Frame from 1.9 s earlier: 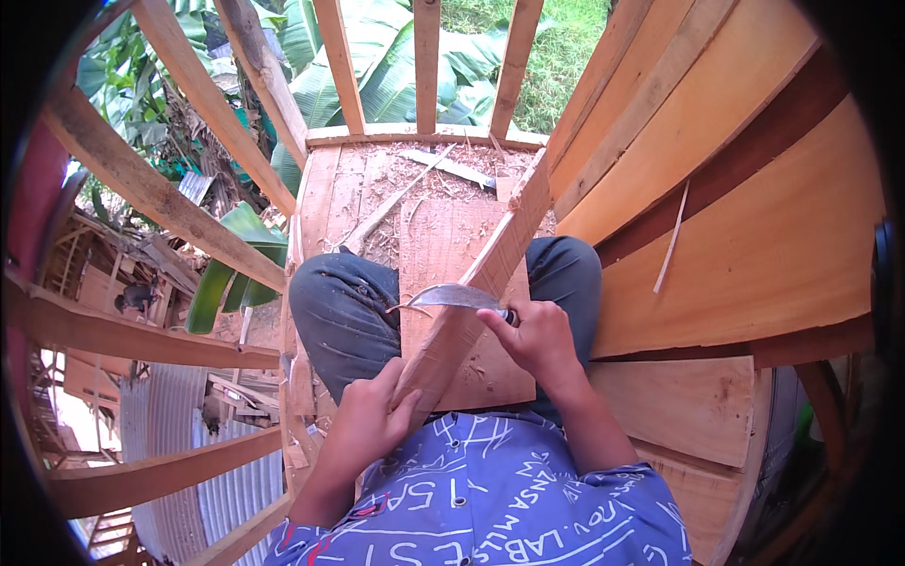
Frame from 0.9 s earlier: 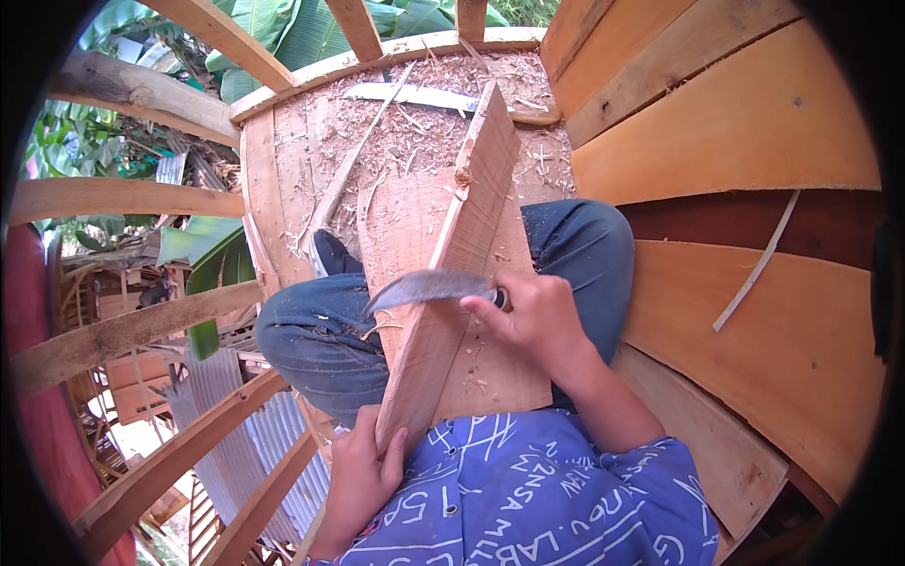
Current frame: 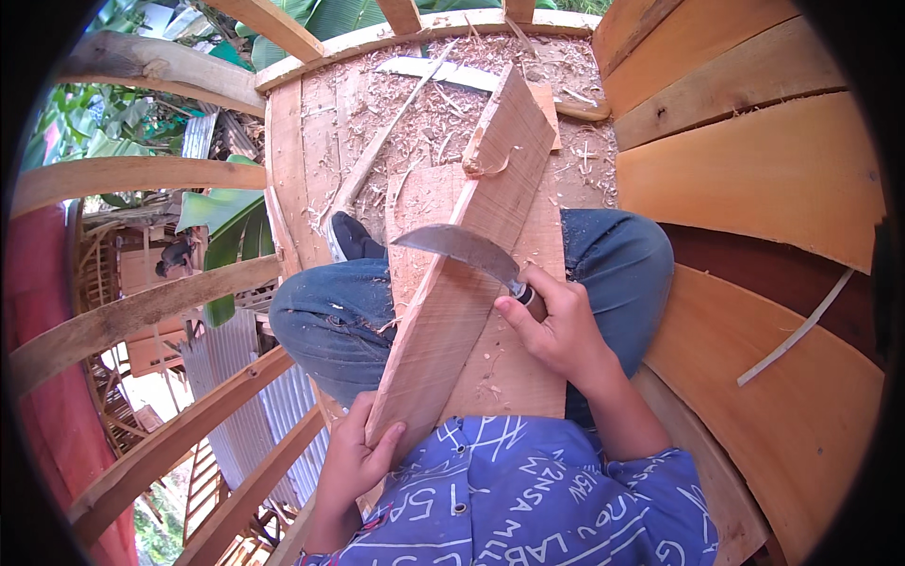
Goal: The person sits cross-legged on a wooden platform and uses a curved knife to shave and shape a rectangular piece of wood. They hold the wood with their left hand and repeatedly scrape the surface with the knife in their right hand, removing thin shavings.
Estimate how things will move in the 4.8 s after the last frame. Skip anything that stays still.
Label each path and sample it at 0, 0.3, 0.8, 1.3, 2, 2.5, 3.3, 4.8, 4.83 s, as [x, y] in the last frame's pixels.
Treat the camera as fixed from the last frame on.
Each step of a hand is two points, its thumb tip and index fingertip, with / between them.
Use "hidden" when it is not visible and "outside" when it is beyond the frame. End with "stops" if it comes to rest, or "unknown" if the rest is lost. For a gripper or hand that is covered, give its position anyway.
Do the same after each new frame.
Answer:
left hand: [403, 426]/[391, 399] [401, 425]/[391, 400] [407, 429]/[396, 401] [409, 434]/[402, 407] [420, 439]/[412, 404] [421, 440]/[416, 403] [422, 438]/[415, 401] [417, 437]/[412, 403] [415, 435]/[410, 402]
right hand: [495, 306]/[514, 294] [474, 332]/[491, 315] [489, 254]/[544, 266] [502, 286]/[554, 293] [507, 280]/[578, 279] [548, 222]/[592, 252] [496, 312]/[564, 302] [531, 293]/[532, 273] [535, 302]/[528, 284]

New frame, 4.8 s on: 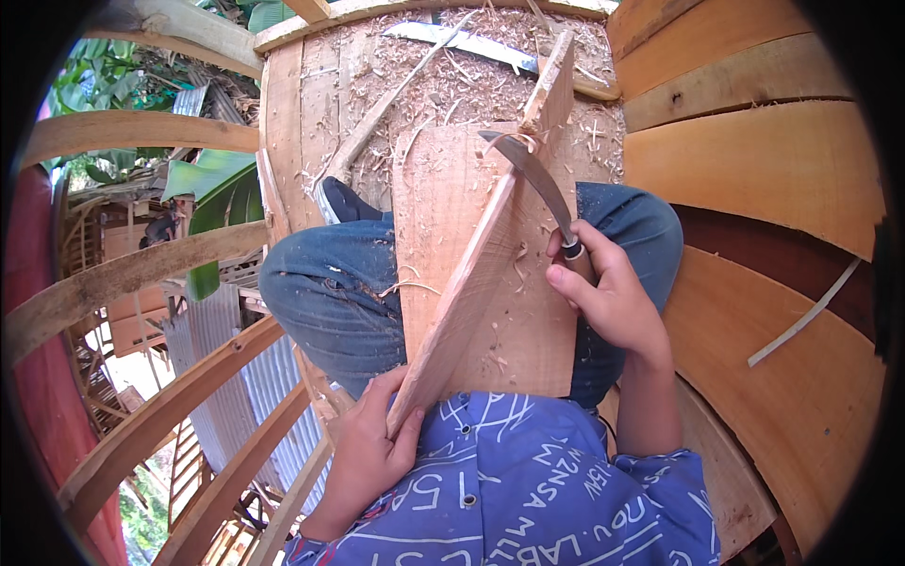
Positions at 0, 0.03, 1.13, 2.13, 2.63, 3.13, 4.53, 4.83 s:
left hand: [417, 413]/[412, 377] [415, 412]/[411, 376] [406, 418]/[400, 388] [400, 402]/[394, 373] [400, 399]/[393, 371] stops
right hand: [549, 259]/[546, 240] [553, 269]/[543, 250] [584, 246]/[594, 217] [560, 249]/[560, 224] [564, 255]/[561, 233] [542, 267]/[535, 243] [583, 204]/[565, 199] [516, 256]/[499, 246]

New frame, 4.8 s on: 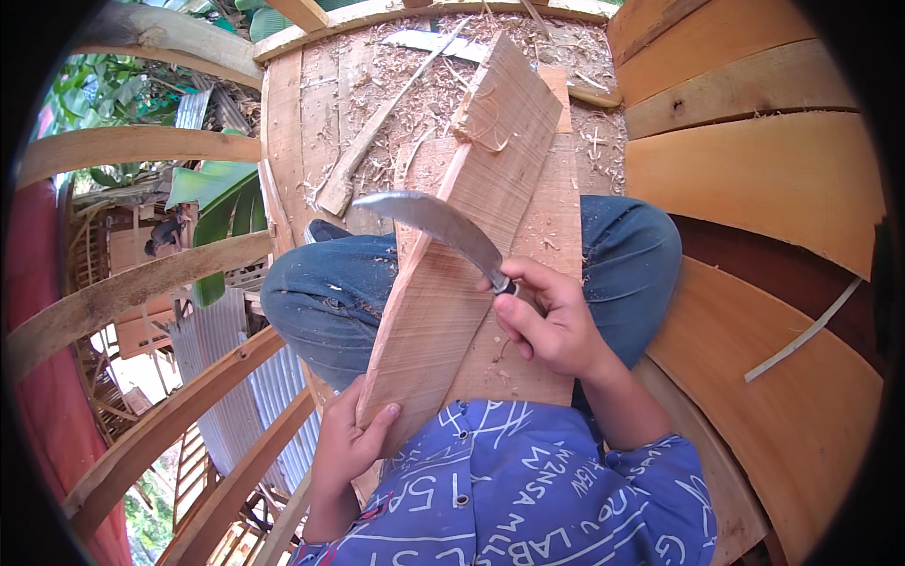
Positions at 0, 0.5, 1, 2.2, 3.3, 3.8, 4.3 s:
right hand: [513, 274]/[497, 263] [491, 281]/[473, 274] [524, 268]/[514, 247] [520, 236]/[493, 248] [493, 319]/[511, 316] [482, 279]/[532, 280] [536, 212]/[572, 235]

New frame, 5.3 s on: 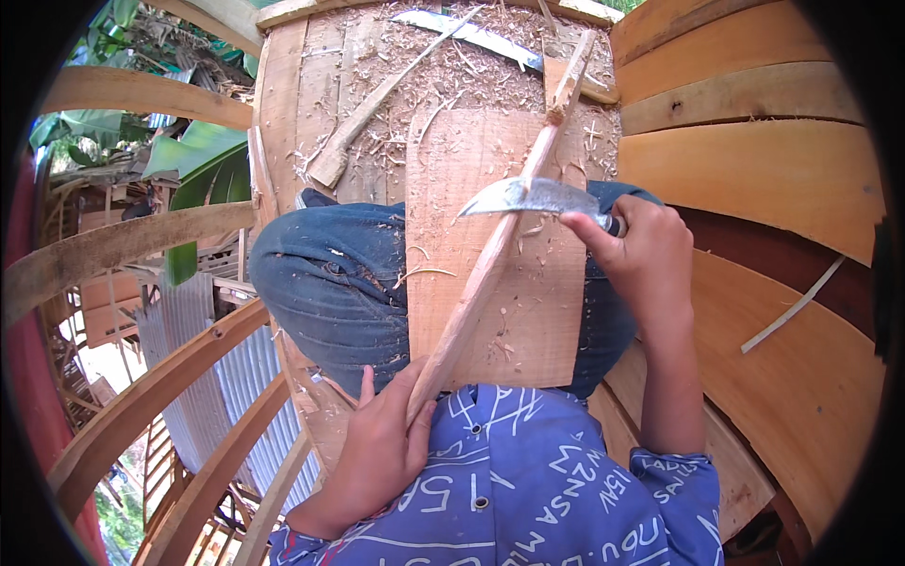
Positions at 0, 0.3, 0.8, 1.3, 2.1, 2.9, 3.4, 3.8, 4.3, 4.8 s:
right hand: [563, 212]/[630, 237] [598, 174]/[656, 212] [635, 258]/[618, 252] [614, 289]/[596, 267] [630, 277]/[620, 262] [628, 256]/[617, 247] [624, 265]/[619, 245] [587, 284]/[589, 254] [659, 241]/[648, 218] [604, 250]/[592, 231]

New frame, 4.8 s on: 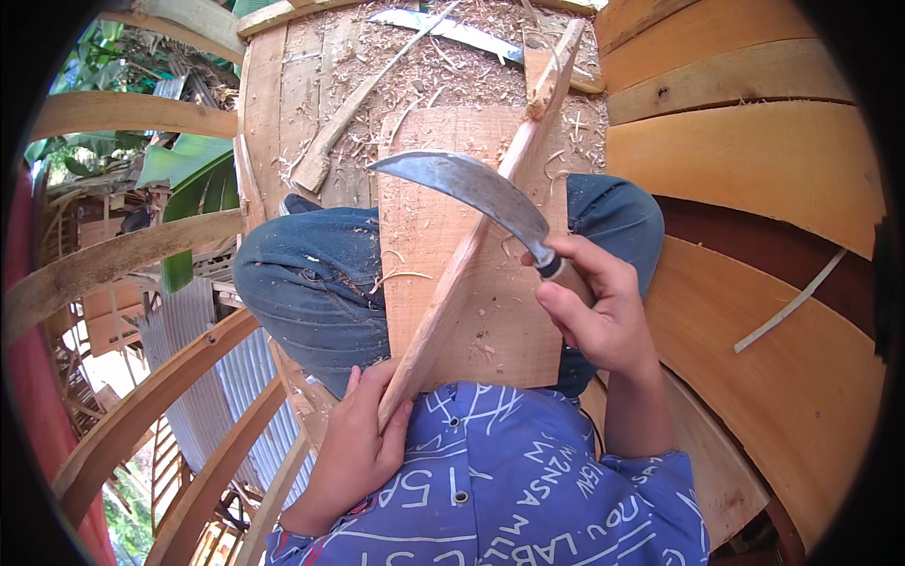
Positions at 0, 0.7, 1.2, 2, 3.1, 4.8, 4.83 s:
left hand: [405, 405]/[403, 365] [406, 404]/[402, 365] [399, 407]/[392, 365] [407, 408]/[405, 369] [413, 407]/[412, 368] [427, 429]/[437, 355] [427, 429]/[437, 355]
right hand: [580, 249]/[568, 228] [599, 247]/[587, 232] [543, 256]/[534, 235] [592, 239]/[600, 223] [587, 266]/[596, 241] [576, 275]/[643, 295] [579, 272]/[645, 293]

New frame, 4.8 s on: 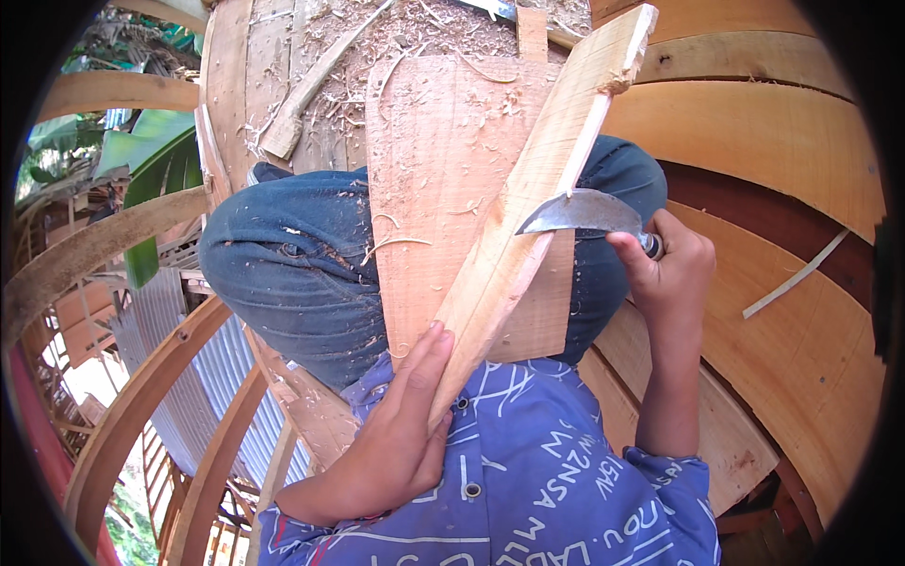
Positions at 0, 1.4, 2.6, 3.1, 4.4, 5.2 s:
right hand: [595, 235]/[656, 258] [614, 115]/[689, 172] [649, 230]/[636, 202] [643, 247]/[631, 213] [630, 255]/[604, 212] [659, 216]/[632, 219]

